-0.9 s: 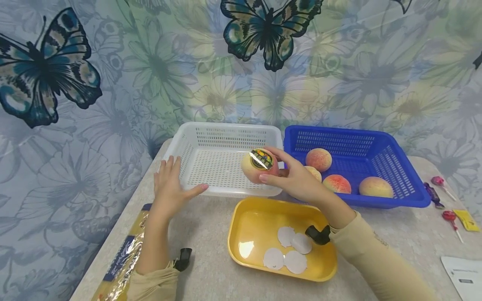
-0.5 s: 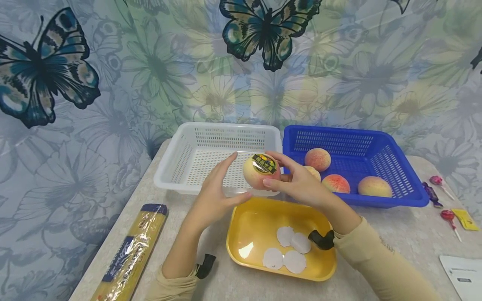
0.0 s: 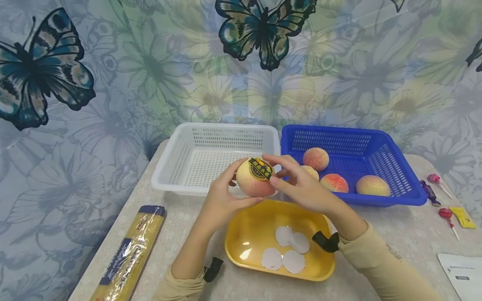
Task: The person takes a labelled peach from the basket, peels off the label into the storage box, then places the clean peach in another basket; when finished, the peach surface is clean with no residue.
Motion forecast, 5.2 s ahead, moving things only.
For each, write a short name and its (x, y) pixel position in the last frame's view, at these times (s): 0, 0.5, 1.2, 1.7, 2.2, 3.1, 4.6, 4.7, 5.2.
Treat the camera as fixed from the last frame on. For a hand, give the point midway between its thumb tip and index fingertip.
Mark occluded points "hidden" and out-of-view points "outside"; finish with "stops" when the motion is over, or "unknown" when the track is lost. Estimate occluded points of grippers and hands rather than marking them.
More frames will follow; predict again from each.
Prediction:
yellow-pink peach: (255, 178) (256, 184) (257, 186) (253, 184) (241, 177) (238, 175) (240, 178) (241, 178) (270, 178)
round black-and-yellow label with white back: (261, 169) (263, 175) (271, 175) (276, 178) (292, 200) (265, 233) (257, 236) stops
left hand: (251, 179) (252, 186) (254, 187) (249, 185) (237, 178) (234, 176) (236, 180) (237, 180) (267, 180)
right hand: (258, 171) (261, 177) (266, 177) (272, 179) (287, 199) (257, 234) (252, 231) (258, 229) (346, 193)

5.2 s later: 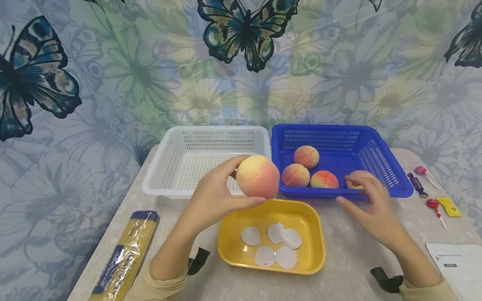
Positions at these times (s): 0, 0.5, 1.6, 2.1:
yellow-pink peach: (258, 177) (314, 160) (344, 161) hidden
left hand: (255, 180) (309, 162) (337, 158) unknown
right hand: (334, 190) (380, 180) (384, 179) unknown

